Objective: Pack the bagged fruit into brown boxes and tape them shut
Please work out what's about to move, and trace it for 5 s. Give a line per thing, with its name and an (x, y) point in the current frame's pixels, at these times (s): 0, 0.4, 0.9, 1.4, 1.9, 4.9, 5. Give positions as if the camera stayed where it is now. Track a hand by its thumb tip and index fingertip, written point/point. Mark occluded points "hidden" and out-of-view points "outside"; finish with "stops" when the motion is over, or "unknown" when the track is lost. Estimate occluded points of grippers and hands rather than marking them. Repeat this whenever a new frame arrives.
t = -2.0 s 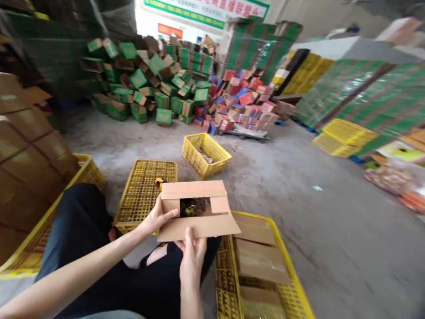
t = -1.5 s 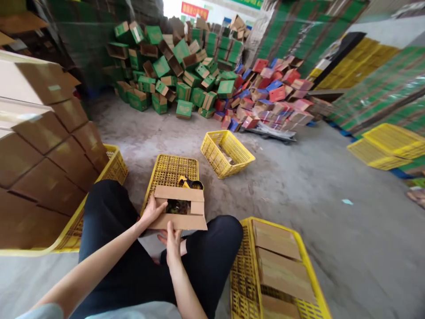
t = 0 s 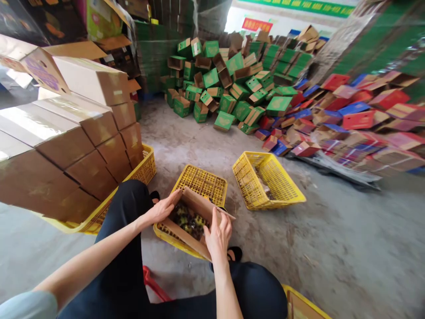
open brown cardboard box: (191, 222) (194, 222) (196, 227) (196, 228) (196, 229) (196, 235) (196, 235)
left hand: (173, 205)/(178, 189) (178, 207)/(190, 198) (186, 221)/(191, 197) (189, 222)/(190, 198) (190, 224)/(191, 202) unknown
right hand: (209, 224)/(215, 207) (211, 231)/(219, 208) (228, 239)/(230, 217) (214, 237)/(220, 214) (210, 259)/(218, 217) (205, 235)/(204, 222) (211, 233)/(209, 232)

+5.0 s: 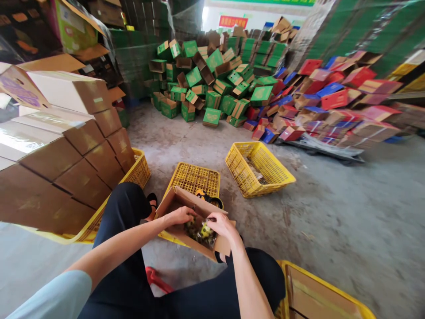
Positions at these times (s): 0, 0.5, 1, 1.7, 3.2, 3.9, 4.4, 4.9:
open brown cardboard box: (193, 225) (193, 225) (193, 225) (193, 225) (193, 225) (190, 233) (188, 218) (189, 215)
left hand: (189, 220)/(195, 218) (190, 237)/(195, 235) (179, 226)/(183, 219) (190, 233)/(201, 222) (177, 215)/(177, 214) (181, 221)/(183, 219) (178, 204)/(177, 202) (184, 214)/(186, 210)
right hand: (207, 222)/(205, 222) (209, 224)/(207, 227) (204, 224)/(206, 219) (208, 217)/(203, 220) (209, 229)/(195, 224) (194, 248)/(189, 226) (207, 217)/(199, 213) (208, 211)/(200, 208)

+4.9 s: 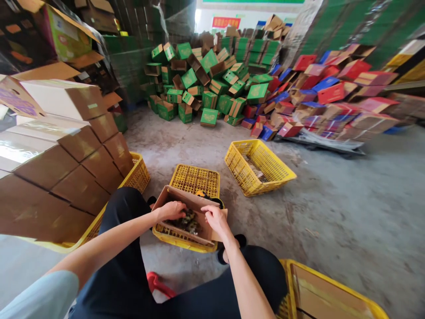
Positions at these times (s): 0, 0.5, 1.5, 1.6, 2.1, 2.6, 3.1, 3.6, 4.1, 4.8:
left hand: (184, 216)/(186, 212) (186, 231)/(194, 217) (191, 223)/(199, 208) (193, 218)/(201, 211) (191, 208)/(197, 205) (189, 201)/(195, 203) (186, 216)/(192, 207) (184, 208)/(188, 210) (183, 205)/(183, 214) (183, 218)/(189, 212)
right hand: (208, 212)/(199, 209) (214, 212)/(206, 207) (204, 211)/(198, 209) (206, 211)/(202, 207) (204, 213)/(204, 208) (205, 211)/(204, 210) (205, 220)/(203, 212) (198, 216)/(198, 212) (201, 215)/(200, 212) (204, 216)/(203, 212)

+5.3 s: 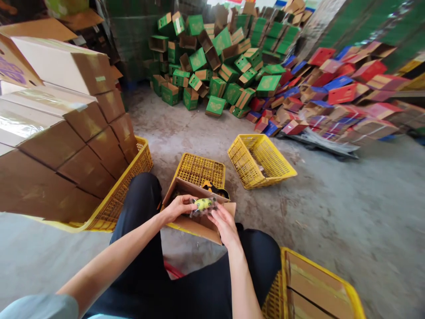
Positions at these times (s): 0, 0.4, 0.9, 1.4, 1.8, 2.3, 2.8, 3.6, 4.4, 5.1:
green fruit in clear bag: (203, 205) (204, 208) (203, 207) (202, 212) (202, 213) (206, 210) (204, 206) (204, 203) (202, 216) (205, 209)

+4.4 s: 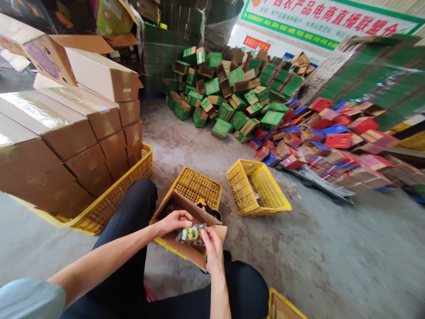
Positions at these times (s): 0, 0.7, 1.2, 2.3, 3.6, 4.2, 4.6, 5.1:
green fruit in clear bag: (191, 234) (196, 227) (194, 228) (199, 242) (192, 242) stops
left hand: (192, 224)/(192, 220) (191, 225)/(190, 221) (191, 219)/(187, 220) (180, 225)/(186, 226) (192, 215)/(191, 216) (192, 211)/(190, 218) (193, 226)/(196, 218) (192, 212)/(190, 225)
right hand: (203, 229)/(200, 230) (206, 226)/(211, 217) (204, 228)/(202, 227) (206, 239)/(201, 235) (195, 227)/(195, 222) (206, 225)/(205, 227) (206, 228)/(208, 221) (209, 226)/(204, 228)

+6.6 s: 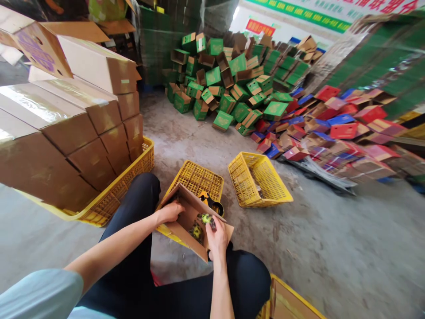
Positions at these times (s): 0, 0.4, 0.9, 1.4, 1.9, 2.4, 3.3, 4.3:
green fruit in clear bag: hidden (188, 214) (195, 219) (197, 218) (201, 217) (199, 214) stops
right hand: (209, 222)/(211, 216) (206, 221)/(206, 215) (206, 220)/(204, 216) (208, 219)/(207, 214) (211, 218)/(209, 216) (206, 220)/(206, 213) (201, 222)/(203, 210) (207, 219)/(206, 217)

